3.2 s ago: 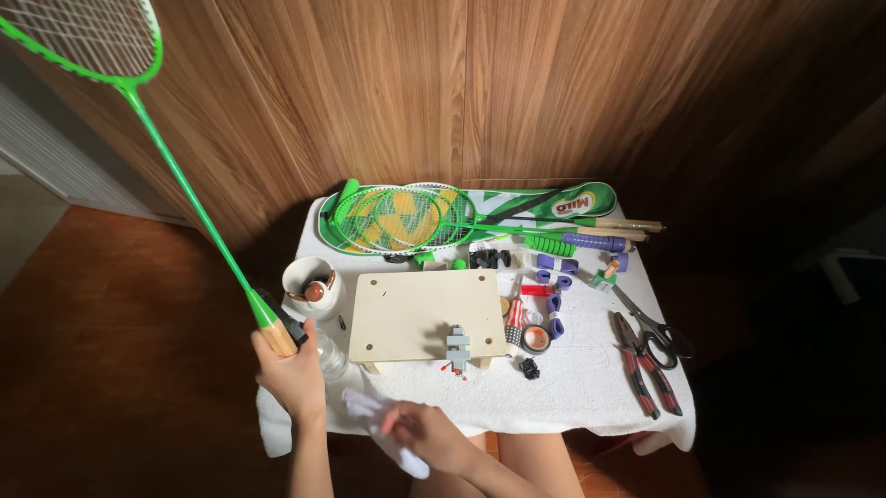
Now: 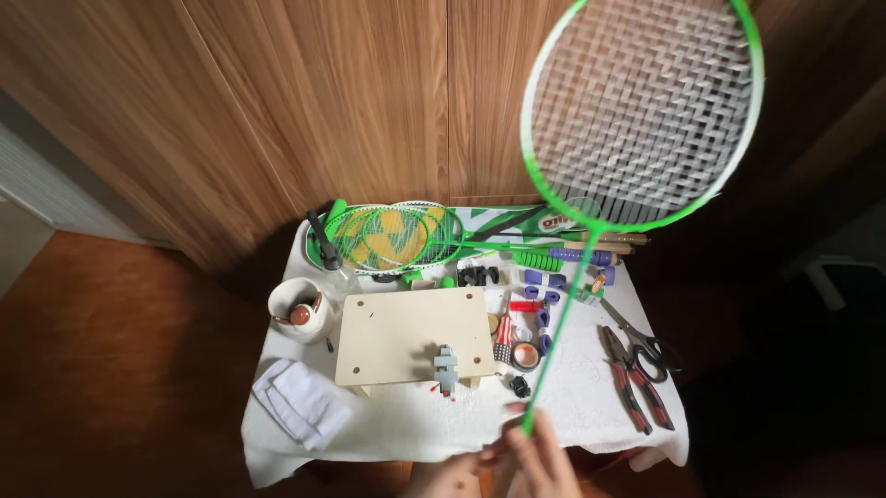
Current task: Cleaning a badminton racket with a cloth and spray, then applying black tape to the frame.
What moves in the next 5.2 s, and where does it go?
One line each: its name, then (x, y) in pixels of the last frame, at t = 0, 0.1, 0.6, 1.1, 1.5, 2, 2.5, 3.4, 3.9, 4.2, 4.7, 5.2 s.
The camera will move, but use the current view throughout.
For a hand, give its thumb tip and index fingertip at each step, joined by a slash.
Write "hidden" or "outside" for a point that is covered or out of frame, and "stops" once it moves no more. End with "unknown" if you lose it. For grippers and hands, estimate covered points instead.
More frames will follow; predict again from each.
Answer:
green and white badminton racket with bare wooden handle: (590, 246) (632, 230) (830, 285) (764, 264) (745, 255) (687, 225) (510, 192) (549, 102) (561, 55) (651, 47) (654, 57) (665, 67)
black tape roll with orange core: (525, 356) (525, 356) (525, 356) (525, 356) (525, 356) (525, 356) (525, 356) (548, 353) (549, 360) (547, 359) (553, 362) (566, 365)
small black scrap: (330, 346) (330, 346) (340, 329) hidden hidden hidden hidden hidden hidden hidden hidden hidden
right hand: (516, 427)/(509, 405) (553, 415)/(548, 390) (662, 443)/(666, 413) (644, 439)/(648, 408) (641, 440)/(644, 408) (604, 427)/(594, 392) (541, 363)/(539, 336) (551, 376)/(549, 366) (558, 386)/(548, 371) (552, 394)/(555, 375) (553, 395)/(562, 375) (558, 400)/(569, 380)

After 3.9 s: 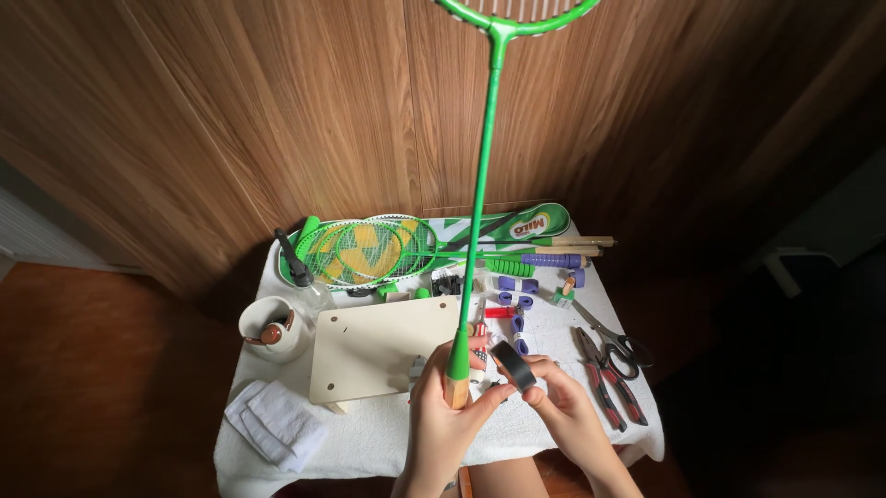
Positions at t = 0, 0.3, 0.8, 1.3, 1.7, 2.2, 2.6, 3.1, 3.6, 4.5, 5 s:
green and white badminton racket with bare wooden handle: (494, 83) (570, 75) (574, 83) (585, 91) (637, 91) (596, 71) (649, 116) (481, 64) (441, 118) (468, 129) (467, 116)
black tape roll with orange core: (512, 367) (506, 364) (512, 366) (525, 369) (530, 359) (523, 357) (507, 366) (507, 368) (506, 376) (484, 349) (486, 346)
left hand: (511, 387)/(478, 364) (523, 387)/(490, 361) (506, 378)/(484, 354) (515, 376)/(495, 355) (521, 367)/(506, 357) (516, 370)/(494, 355) (488, 368)/(476, 369) (476, 350)/(462, 345) (497, 385)/(473, 372) (494, 369)/(468, 355) (496, 366)/(472, 347)
right hand: (522, 391)/(512, 377) (514, 398)/(516, 380) (515, 399)/(522, 379) (521, 404)/(530, 383) (525, 393)/(535, 374) (515, 390)/(526, 372) (499, 398)/(510, 379) (524, 388)/(512, 383) (537, 363)/(503, 365) (512, 369)/(514, 361) (498, 370)/(497, 328)

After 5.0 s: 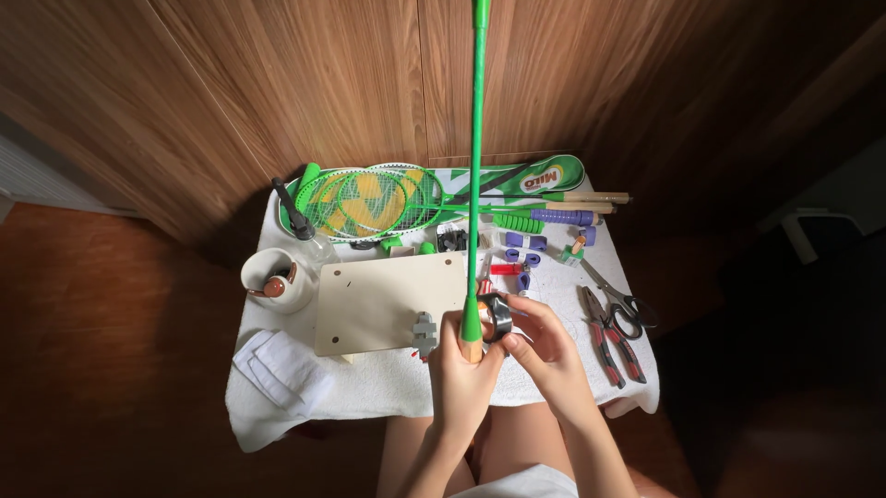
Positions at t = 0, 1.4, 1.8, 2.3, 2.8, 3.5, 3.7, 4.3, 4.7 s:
green and white badminton racket with bare wooden handle: (479, 62) (514, 255) (479, 310) (486, 291) (463, 280) (481, 292) (482, 300) stops
black tape roll with orange core: (494, 317) (537, 355) (506, 381) (505, 341) (504, 344) (523, 323) stops
left hand: (505, 337)/(480, 317) (492, 434)/(475, 419) (482, 388)/(485, 390) (514, 351)/(506, 338) (494, 336)/(502, 338) (473, 332)/(486, 321) (472, 332)/(488, 331) (466, 325)/(481, 335) (465, 327)/(488, 331)
right hand: (507, 341)/(506, 298) (539, 319)/(535, 322) (489, 347)/(481, 346) (504, 339)/(499, 326) (508, 337)/(492, 321) (509, 325)/(505, 324) (499, 326)/(496, 324) stops

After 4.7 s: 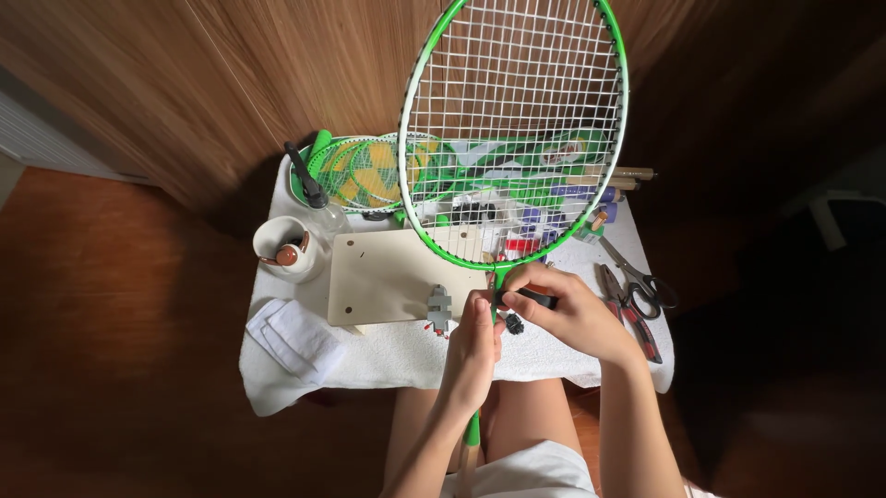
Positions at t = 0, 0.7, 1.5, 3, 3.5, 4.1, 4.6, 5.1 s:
green and white badminton racket with bare wooden handle: (498, 281) (497, 281) (493, 284) (477, 271) (473, 273) (475, 268) (476, 213) (473, 216)
black tape roll with orange core: (534, 297) (534, 298) (530, 304) (544, 285) (544, 285) (539, 281) (543, 238) (534, 236)
left hand: (482, 302)/(504, 307) (491, 301)/(503, 310) (487, 303)/(494, 329) (467, 301)/(479, 300) (481, 313)/(480, 303) (467, 302)/(488, 325) (468, 256)/(483, 285) (472, 251)/(479, 269)
right hand: (510, 304)/(507, 300) (508, 302)/(506, 298) (509, 311)/(510, 286) (551, 293)/(553, 270) (555, 297)/(556, 271) (552, 294)/(557, 270) (550, 253)/(558, 224) (543, 249)/(544, 221)

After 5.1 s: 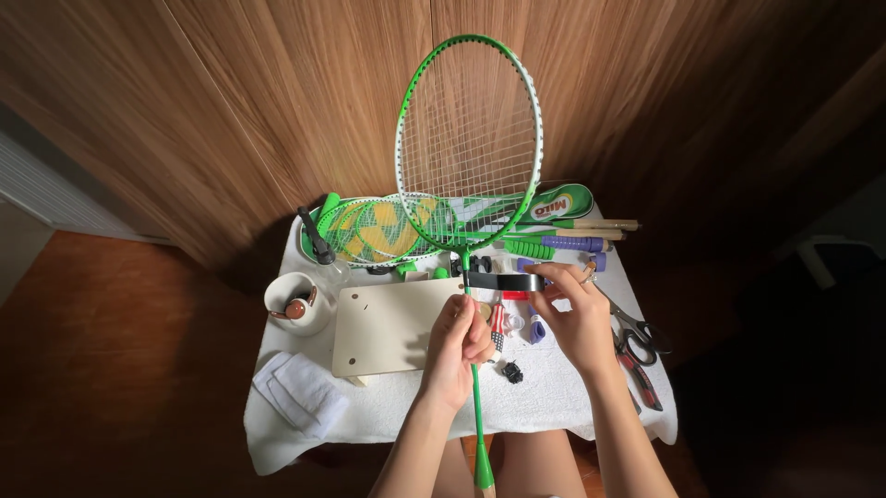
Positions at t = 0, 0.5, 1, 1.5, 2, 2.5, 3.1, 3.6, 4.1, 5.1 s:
black tape roll with orange core: (522, 282) (518, 281) (530, 297) (529, 299) (526, 300) (523, 304) (529, 307) (543, 308) (536, 303) (532, 306)
left hand: (466, 297)/(472, 314) (454, 293)/(468, 311) (459, 297)/(476, 311) (465, 301)/(474, 305) (462, 306)/(483, 323) (471, 310)/(480, 328) (458, 311)/(474, 335) (464, 314)/(473, 329) (449, 308)/(468, 327) (461, 318)/(480, 319)
right hand: (531, 294)/(530, 268) (527, 294)/(526, 272) (528, 309)/(537, 297) (533, 312)/(537, 289) (531, 312)/(535, 287) (531, 317)/(532, 292) (532, 320)/(531, 299) (547, 316)/(551, 303) (540, 313)/(549, 294) (537, 318)/(544, 298)

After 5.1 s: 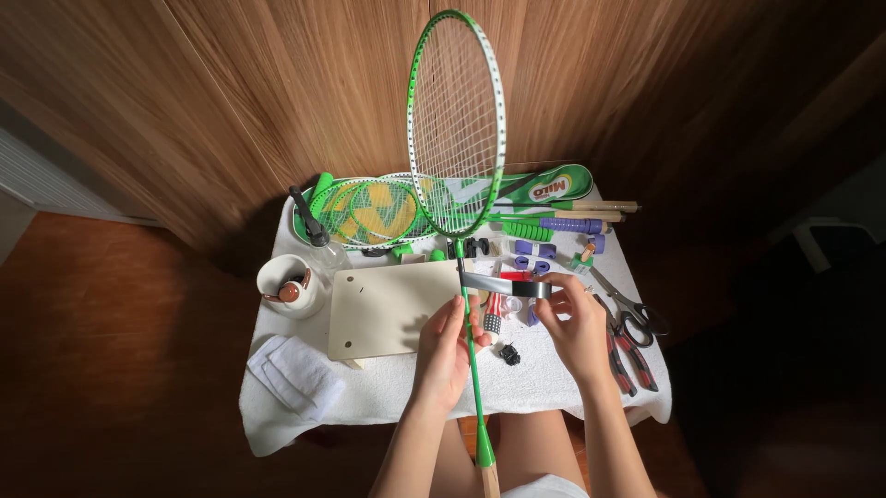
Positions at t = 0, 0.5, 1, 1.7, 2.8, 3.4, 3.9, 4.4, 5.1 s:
green and white badminton racket with bare wooden handle: (460, 253) (465, 254) (474, 252) (480, 251) (486, 256) (474, 255) (482, 252) (481, 251) (489, 257)
black tape roll with orange core: (532, 289) (532, 291) (533, 295) (533, 290) (555, 302) (540, 299) (542, 299) (543, 296) (543, 306)
left hand: (460, 302)/(478, 302) (467, 305)/(483, 308) (481, 307)/(491, 308) (478, 305)/(497, 306) (499, 311)/(502, 315) (473, 303)/(491, 314) (487, 310)/(496, 314) (489, 310)/(495, 307) (486, 314)/(500, 329)
right hand: (537, 301)/(545, 281) (537, 303)/(544, 283) (537, 307)/(546, 291) (539, 304)/(545, 284) (554, 312)/(556, 301) (544, 309)/(546, 293) (545, 309)/(548, 293) (545, 306)/(546, 293) (541, 318)/(541, 298)

